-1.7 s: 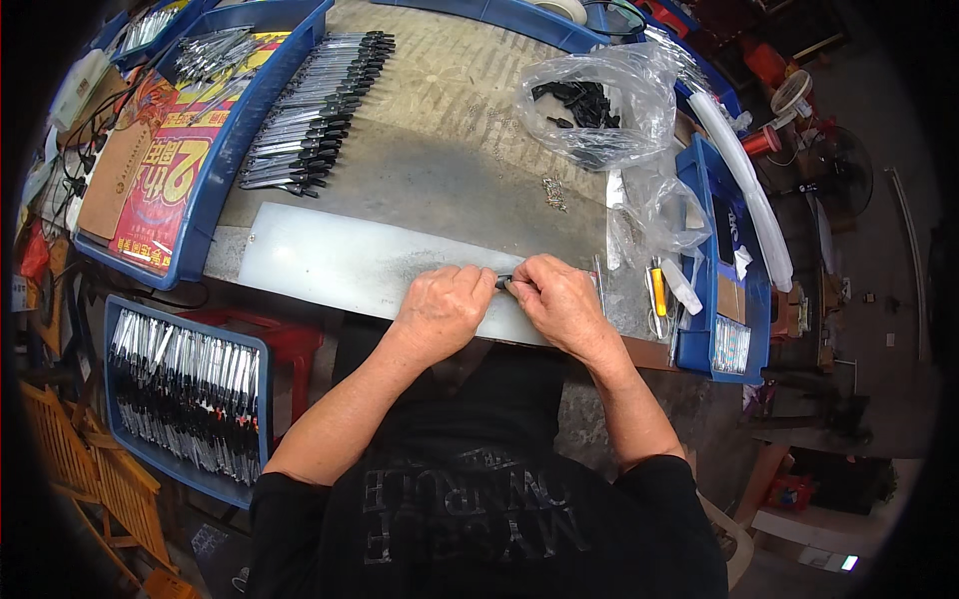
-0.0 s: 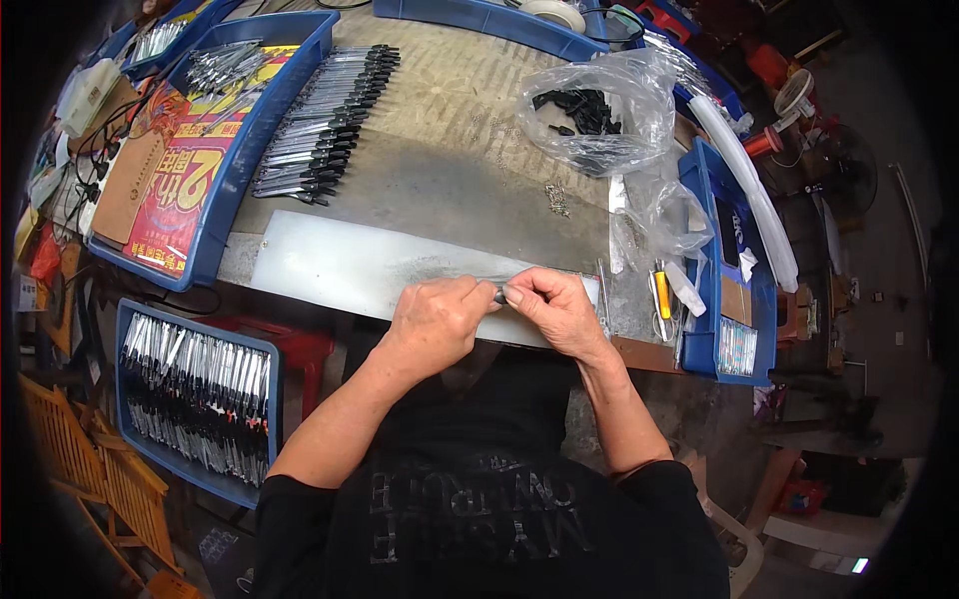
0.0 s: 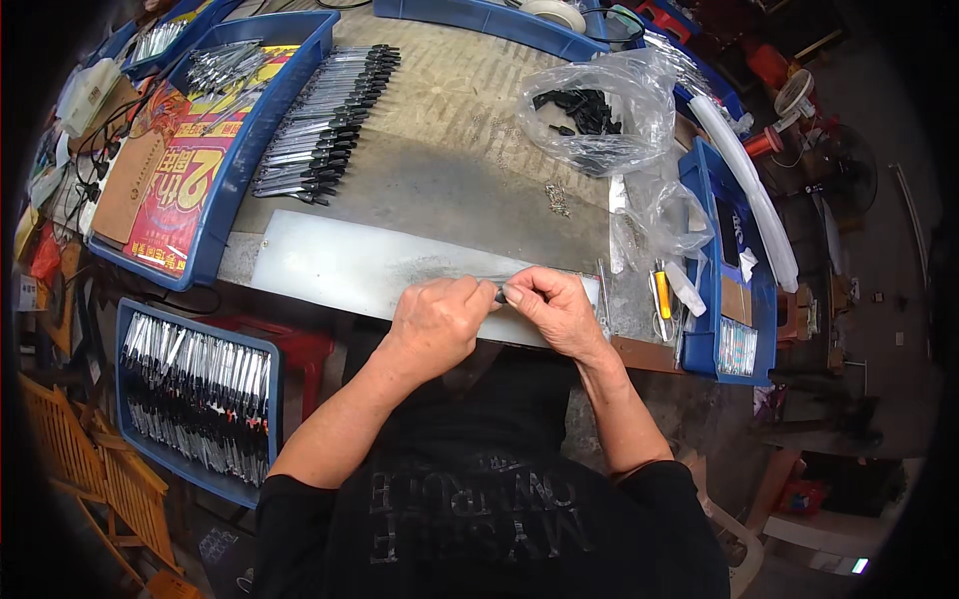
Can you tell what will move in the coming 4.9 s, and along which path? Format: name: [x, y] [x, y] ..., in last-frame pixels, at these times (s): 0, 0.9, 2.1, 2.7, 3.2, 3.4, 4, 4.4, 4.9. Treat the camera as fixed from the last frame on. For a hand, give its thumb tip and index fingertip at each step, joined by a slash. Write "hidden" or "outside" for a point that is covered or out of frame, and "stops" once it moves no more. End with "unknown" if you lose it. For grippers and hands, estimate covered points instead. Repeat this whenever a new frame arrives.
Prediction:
silver compass with black head: [496, 292] [494, 289] [496, 288] [370, 199] [331, 133] [337, 132] [336, 129] hidden hidden
left hand: [490, 302]/[486, 294] [483, 298]/[481, 288] [482, 298]/[479, 294] [355, 214]/[359, 186] [324, 141]/[326, 131] [322, 138]/[331, 124] [328, 138]/[334, 120] [210, 163]/[207, 150] [208, 228]/[213, 215]
right hand: [507, 291]/[507, 295] [509, 278]/[504, 288] [504, 284]/[507, 292] [504, 282]/[502, 276] unknown

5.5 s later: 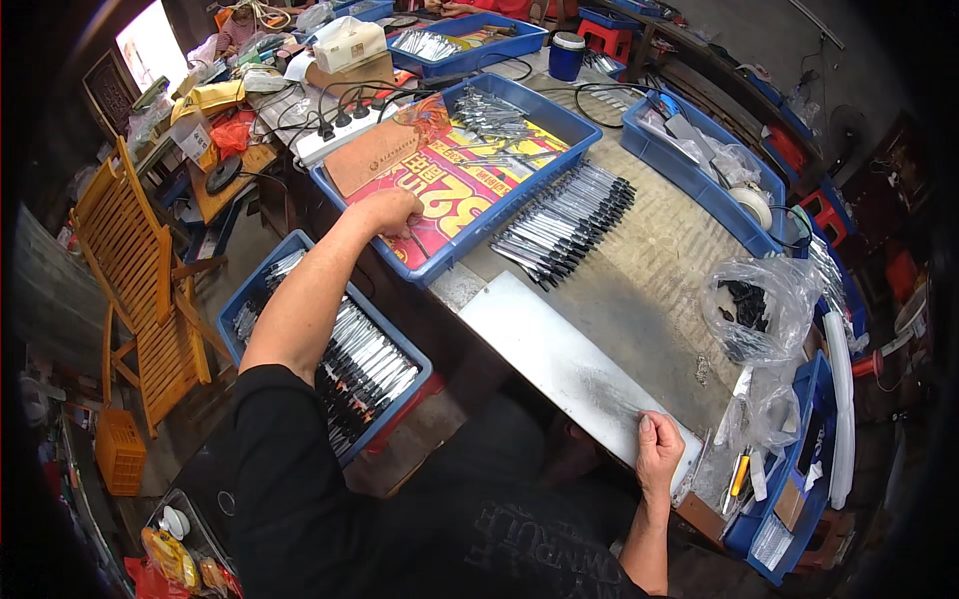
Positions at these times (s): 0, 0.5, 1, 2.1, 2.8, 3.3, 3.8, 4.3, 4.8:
silver compass leg with black tip: [415, 240] [426, 191] [594, 371] [618, 410] [611, 398] [603, 398] [605, 400] [608, 401] [616, 415]
left hand: [401, 239]/[409, 222] [402, 187]/[398, 182] [569, 352]/[570, 341] [625, 414]/[625, 413] [618, 389]/[617, 390] [609, 387]/[610, 387] [612, 394]/[614, 394] [616, 397]/[616, 397] [626, 409]/[629, 405]
right hand: [645, 417]/[643, 414] [643, 418]/[641, 416] [631, 404]/[638, 389] [635, 432]/[611, 442] [762, 446]/[757, 441] [751, 474]/[747, 471] [699, 444]/[700, 450] [691, 458]/[693, 461] [679, 457]/[681, 450]

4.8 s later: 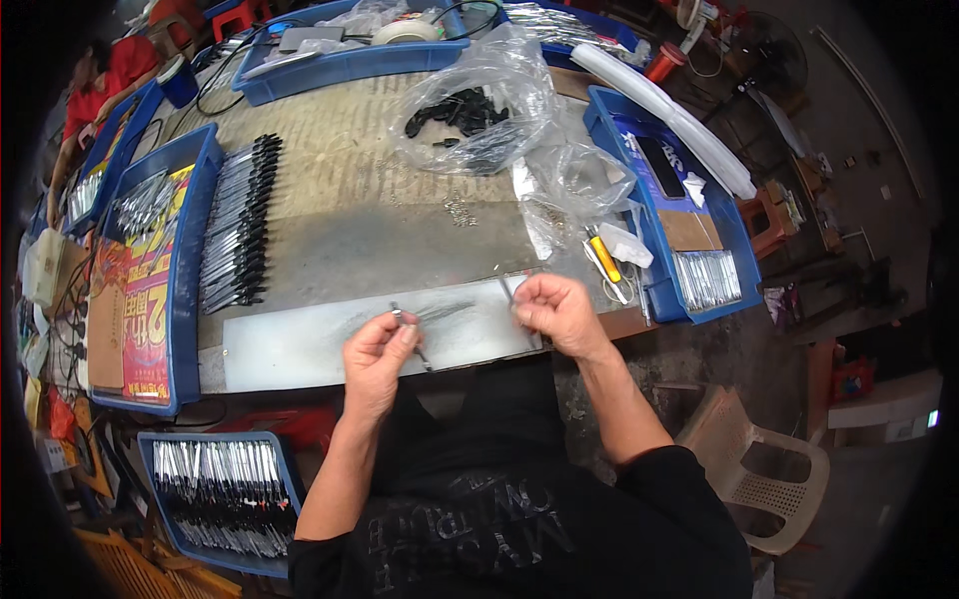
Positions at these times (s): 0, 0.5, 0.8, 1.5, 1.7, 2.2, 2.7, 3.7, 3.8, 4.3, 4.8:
silver compass leg with black tip: [411, 338] [428, 345] [426, 339] [433, 340] [433, 341] [433, 340] [435, 341] [443, 362] [448, 364] [445, 328] [421, 311]
silver compass leg: [518, 310] [447, 364] [439, 347] [434, 342] [435, 342] [435, 342] [437, 344] [442, 349] [448, 360] [447, 329] [422, 308]
left hand: [410, 327]/[413, 319] [426, 337]/[437, 331] [427, 334]/[435, 328] [434, 337]/[443, 328] [435, 337]/[444, 328] [436, 338]/[445, 328] [438, 339]/[446, 331] [447, 355]/[446, 358] [456, 367]/[450, 370] [449, 334]/[445, 322] [420, 316]/[410, 314]
right hand: [515, 310]/[512, 302] [454, 353]/[448, 353] [450, 360]/[451, 357] [450, 354]/[447, 354] [450, 354]/[447, 354] [451, 354]/[448, 354] [449, 355]/[447, 353] [459, 337]/[464, 331] [457, 346]/[462, 339] [454, 312]/[460, 318] [458, 161]/[462, 164]

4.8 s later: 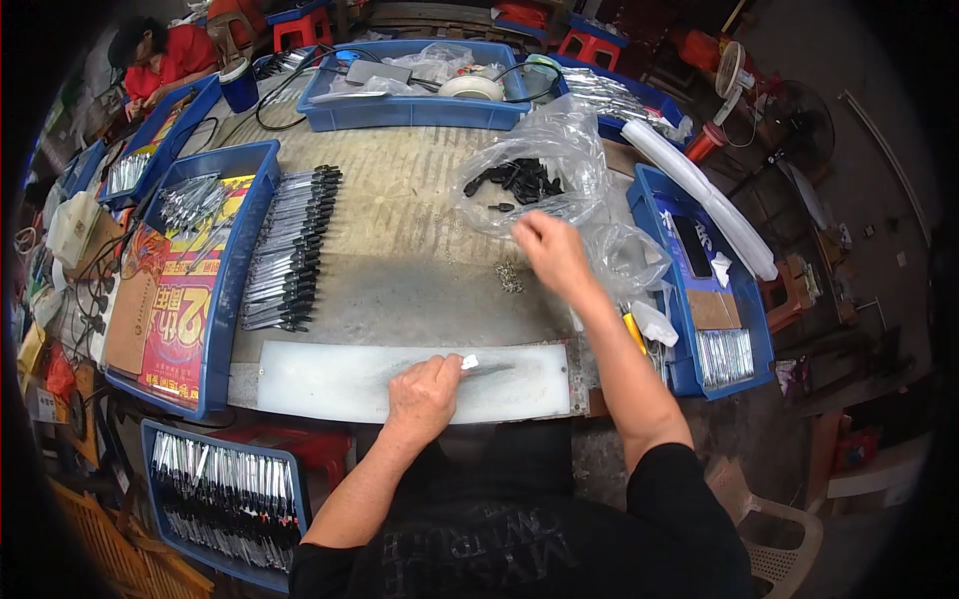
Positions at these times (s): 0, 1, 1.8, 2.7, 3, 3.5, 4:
silver compass leg with black tip: [463, 364] [471, 370] [478, 396] [478, 412] stops
silver compass leg: [469, 364] [475, 369] [481, 397] hidden hidden hidden hidden
black plastic compass head: hidden [507, 318] [500, 384] [488, 408] [493, 406] stops
left hand: [461, 368]/[453, 366] [469, 373]/[459, 372] [473, 398]/[467, 393] [477, 415]/[472, 403] stops
right hand: [517, 227]/[519, 229] [515, 297]/[517, 303] [516, 360]/[515, 374] [498, 399]/[497, 397] [502, 409]/[500, 381] [502, 427]/[498, 410] [503, 418]/[502, 400]

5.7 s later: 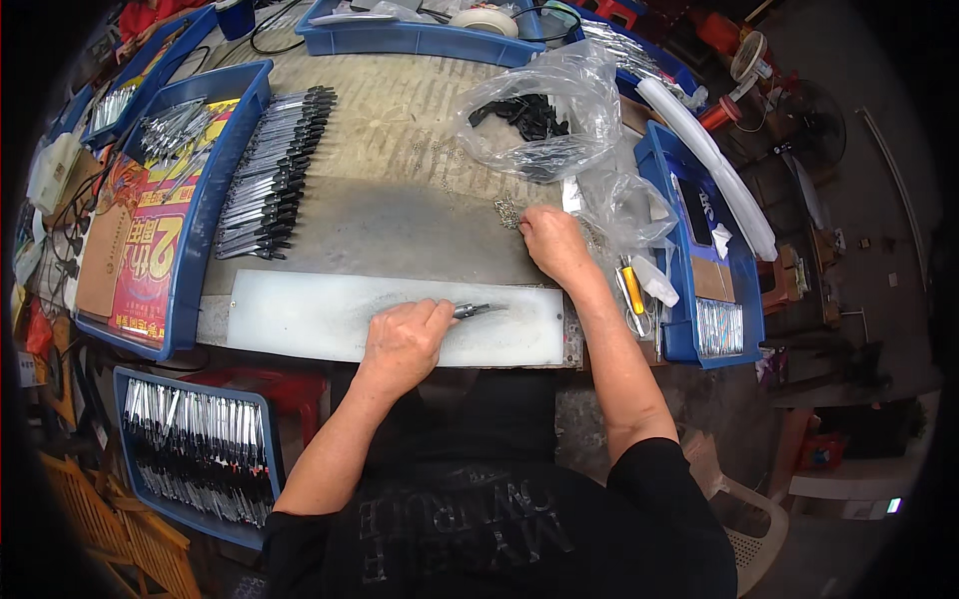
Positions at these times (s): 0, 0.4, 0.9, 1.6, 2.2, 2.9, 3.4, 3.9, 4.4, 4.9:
right hand: [528, 222]/[529, 223] [534, 220]/[536, 220] [495, 269]/[493, 270] [477, 300]/[478, 294] [481, 306]/[480, 294] [532, 216]/[534, 213] [531, 211]/[534, 212] [543, 217]/[538, 211] [534, 214]/[540, 216] [511, 253]/[509, 256]

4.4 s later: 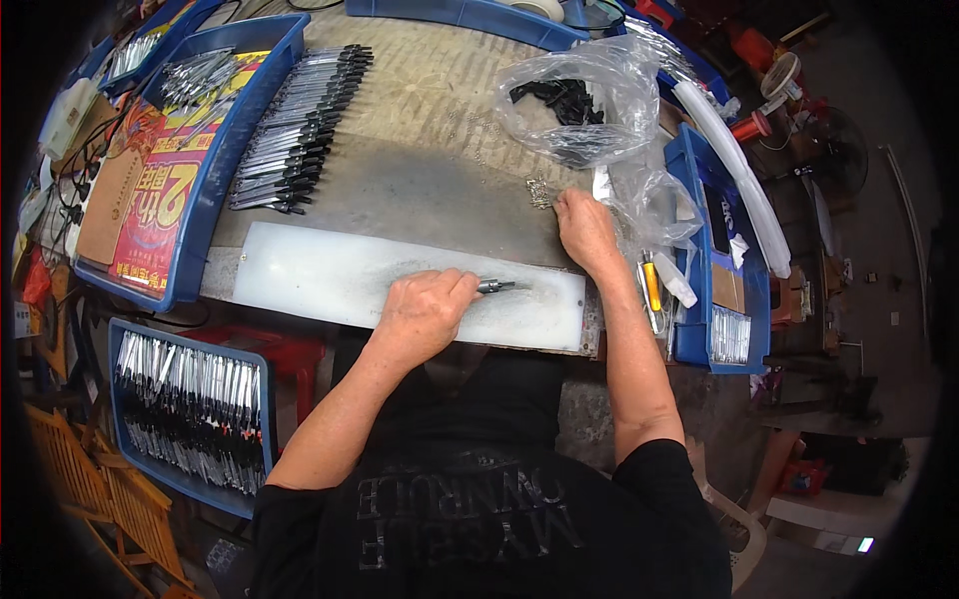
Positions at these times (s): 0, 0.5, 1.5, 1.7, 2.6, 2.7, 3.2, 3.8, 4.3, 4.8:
black plastic compass head: [493, 286] [493, 286] [495, 285] [492, 286] [497, 284] [494, 283] [487, 286] [485, 291] [486, 293] [480, 301]
left hand: [475, 296]/[468, 285] [476, 295]/[465, 290] [479, 296]/[468, 288] [478, 297]/[468, 287] [478, 295]/[468, 286] [478, 295]/[468, 285] [479, 296]/[467, 288] [476, 301]/[465, 296] [474, 303]/[469, 295] [468, 311]/[461, 303]
right hand: [562, 202]/[566, 205] [539, 238]/[535, 241] [511, 279]/[514, 275] [508, 292]/[509, 284] [504, 292]/[516, 273] [502, 290]/[507, 270] [493, 284]/[493, 276] [493, 288]/[488, 284] [495, 282]/[490, 281] [488, 293]/[491, 286]

